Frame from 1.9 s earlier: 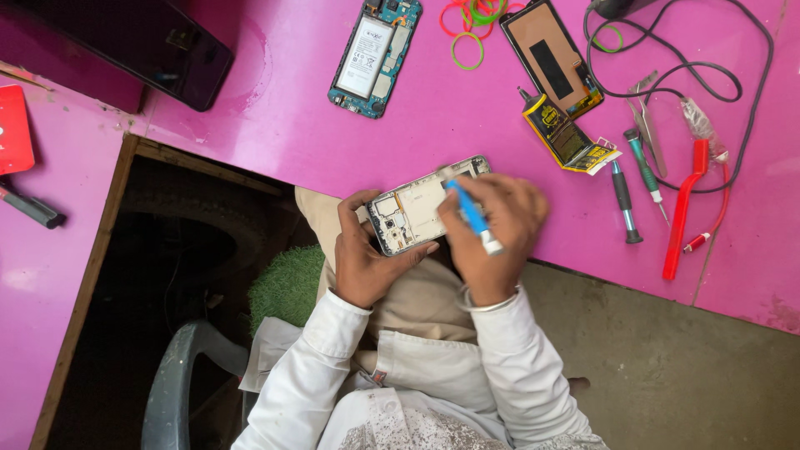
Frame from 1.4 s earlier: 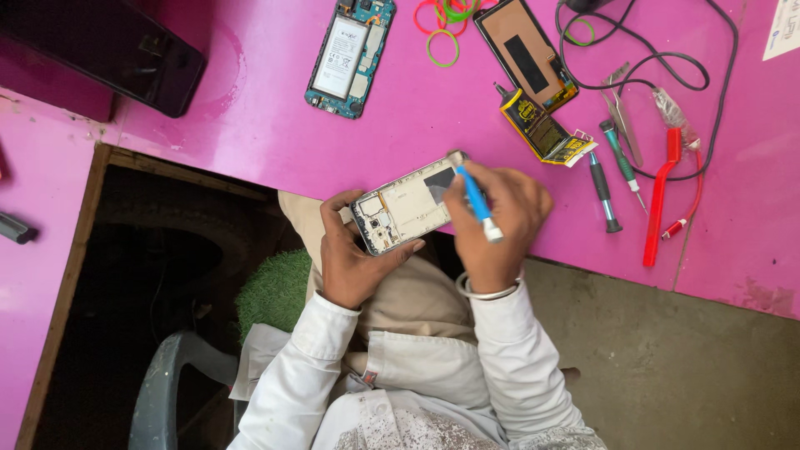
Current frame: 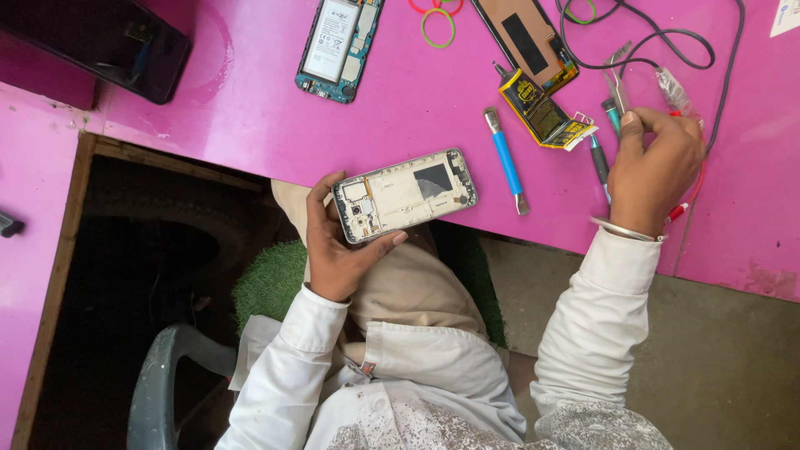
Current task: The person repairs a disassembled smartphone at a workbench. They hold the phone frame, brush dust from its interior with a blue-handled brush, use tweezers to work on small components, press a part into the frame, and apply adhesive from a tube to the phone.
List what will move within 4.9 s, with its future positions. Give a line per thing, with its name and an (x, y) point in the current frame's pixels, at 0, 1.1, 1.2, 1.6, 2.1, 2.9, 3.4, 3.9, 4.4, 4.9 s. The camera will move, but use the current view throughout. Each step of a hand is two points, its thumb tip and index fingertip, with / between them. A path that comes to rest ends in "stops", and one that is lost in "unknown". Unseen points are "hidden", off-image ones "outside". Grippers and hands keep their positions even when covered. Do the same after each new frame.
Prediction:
white phone frame: (405, 196) (386, 190) (394, 188) (402, 205) (403, 211) (411, 222) (409, 224) (405, 225) stops
curved metal tweezers: (620, 95) (493, 160) (499, 158) (547, 158) (551, 167) (443, 184) (418, 201) (405, 205) (400, 212) (431, 203)
left hand: (399, 238)/(342, 173) (375, 172)/(369, 127) (363, 162)/(365, 109) (350, 138)/(410, 109) (357, 147)/(418, 126) (360, 154)/(418, 134) (359, 157)/(417, 139) (355, 154)/(412, 129) (348, 155)/(402, 126) (347, 156)/(402, 130)
right hand: (630, 125)/(635, 122) (499, 161)/(526, 144) (510, 162)/(532, 148) (625, 168)/(596, 159) (592, 181)/(586, 168) (431, 185)/(440, 161) (398, 200)/(407, 179) (389, 200)/(389, 175) (380, 215)/(379, 187) (409, 191)/(411, 168)

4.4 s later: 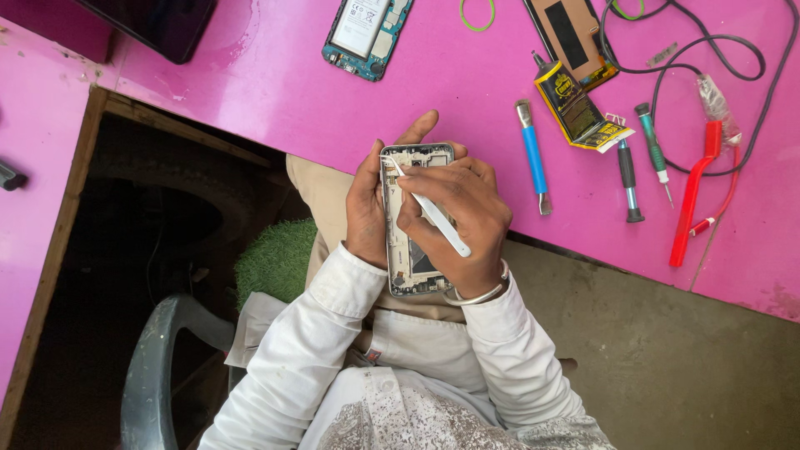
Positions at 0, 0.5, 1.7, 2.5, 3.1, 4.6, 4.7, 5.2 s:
white phone frame: (420, 219) (421, 219) (418, 218) (410, 208) (425, 250) (343, 182) (343, 185) (368, 204)
curved metal tweezers: (430, 207) (462, 201) (429, 202) (460, 313) (496, 238) (477, 169) (477, 168) (454, 167)
left hand: (374, 141)/(433, 115) (372, 142)/(432, 119) (372, 140)/(434, 117) (345, 134)/(405, 128) (372, 185)/(445, 183) (401, 200)/(326, 147) (399, 200)/(328, 151) (413, 215)/(358, 169)
right hand: (404, 207)/(407, 179) (435, 185)/(443, 162) (404, 195)/(409, 168) (433, 308)/(439, 286) (473, 228)/(487, 203) (481, 161)/(476, 139) (484, 162)/(478, 139) (445, 164)/(455, 146)

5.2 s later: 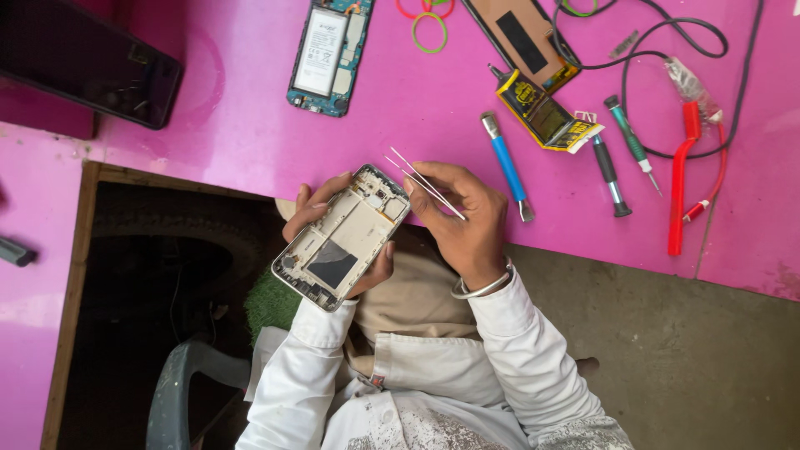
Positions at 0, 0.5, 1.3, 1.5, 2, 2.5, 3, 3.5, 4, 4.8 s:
white phone frame: (342, 236) (340, 235) (339, 237) (329, 230) (310, 203) (323, 208) (319, 206) (313, 223) (311, 224) (324, 223)
blue-handled brush: (506, 166) (506, 166) (506, 166) (506, 166) (506, 166) (506, 166) (506, 166) (506, 166) (504, 169) (457, 184)
curved metal tweezers: (428, 186) (419, 181) (437, 186) (437, 185) (435, 187) (436, 192) (440, 194) (445, 119) (454, 78) (454, 78)
left hand: (391, 240)/(326, 205) (390, 237)/(327, 202) (391, 235)/(324, 196) (374, 233)/(316, 178) (343, 209)/(326, 166) (364, 200)/(382, 202) (355, 215)/(341, 179) (350, 218)/(301, 181) (346, 220)/(297, 179) (360, 214)/(307, 184)
right hand: (411, 187)/(420, 168) (395, 180)/(403, 168) (404, 184)/(414, 175) (402, 185)/(414, 174) (393, 183)/(391, 168) (393, 186)/(390, 174) (396, 191)/(395, 182) (404, 178)/(435, 138) (495, 189)/(514, 185) (456, 171)/(459, 156)

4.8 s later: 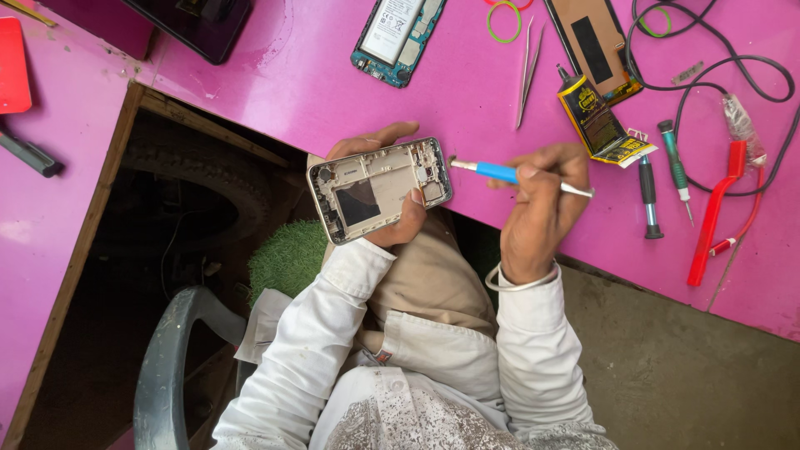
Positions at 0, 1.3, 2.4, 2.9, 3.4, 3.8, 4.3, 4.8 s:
white phone frame: (381, 189) (379, 185) (381, 187) (381, 188) (392, 179) (396, 176) (392, 185) (387, 186)
blue-handled brush: (515, 176) (533, 193) (503, 176) (490, 175) (504, 177) (517, 179) (531, 195) (525, 194)
left hand: (418, 187)/(374, 146) (416, 185)/(377, 141) (415, 185)/(377, 144) (417, 186)/(380, 143) (420, 184)/(406, 142) (424, 185)/(421, 149) (428, 192)/(428, 175) (419, 193)/(412, 150)
right hand: (526, 161)/(533, 146) (515, 149)/(510, 168) (472, 153)/(473, 149) (463, 153)/(468, 155) (473, 155)/(478, 164) (483, 158)/(484, 171) (503, 171)/(498, 189) (528, 169)/(522, 143)

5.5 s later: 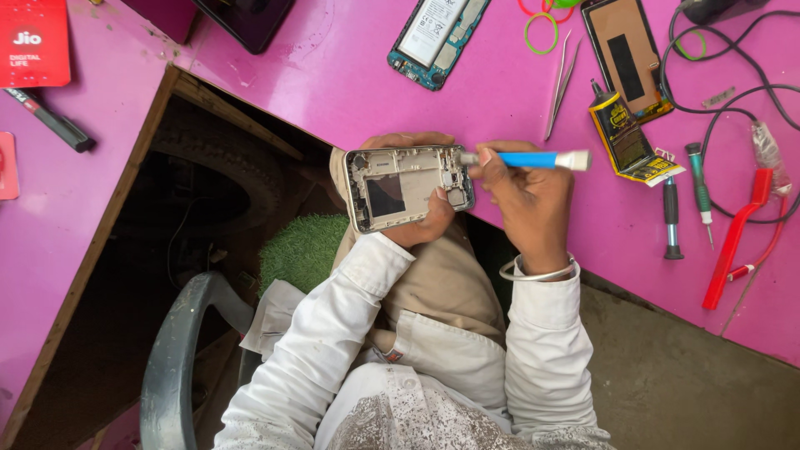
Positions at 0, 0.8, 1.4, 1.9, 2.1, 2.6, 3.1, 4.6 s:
white phone frame: (409, 186) (405, 194) (402, 196) (409, 194) (410, 191) (411, 192) (419, 193) (461, 193)
blue-handled brush: (525, 160) (519, 164) (511, 167) (528, 171) (525, 172) (527, 176) (524, 163) (552, 187)
left hand: (443, 186)/(409, 142) (448, 192)/(411, 148) (452, 193)/(408, 155) (455, 195)/(413, 147) (454, 192)/(416, 147) (452, 191)/(413, 146) (465, 202)/(420, 149) (477, 230)/(439, 207)
right hand: (484, 153)/(481, 149) (486, 163)/(489, 165) (487, 171)/(497, 177) (493, 171)/(498, 175) (498, 169)/(497, 168) (495, 174)/(499, 172) (492, 162)/(497, 160) (515, 169)/(511, 169)

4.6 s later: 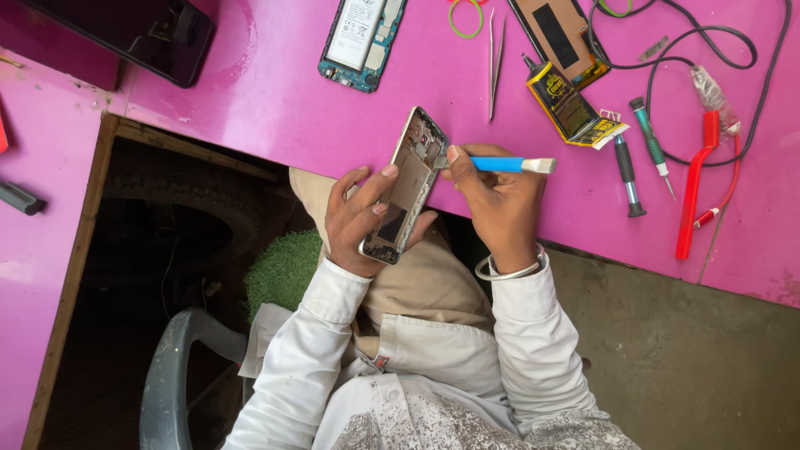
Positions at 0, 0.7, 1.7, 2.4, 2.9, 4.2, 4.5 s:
white phone frame: (405, 185) (403, 184) (428, 175) (438, 168) (430, 159) (439, 141) (440, 141)
blue-handled brush: (496, 164) (489, 195) (514, 175) (506, 193) (477, 195) (459, 165) (438, 202)
left hand: (432, 219)/(380, 203) (432, 221)/(379, 202) (432, 240)/(416, 196) (449, 246)/(428, 190) (438, 237)/(389, 146) (431, 210)/(368, 146) (430, 218)/(368, 150)
right hand: (456, 152)/(454, 153) (464, 167)/(462, 156) (499, 169)/(508, 129) (473, 186)/(476, 172) (447, 195)/(445, 193) (424, 165)/(426, 147) (412, 202)/(411, 180)

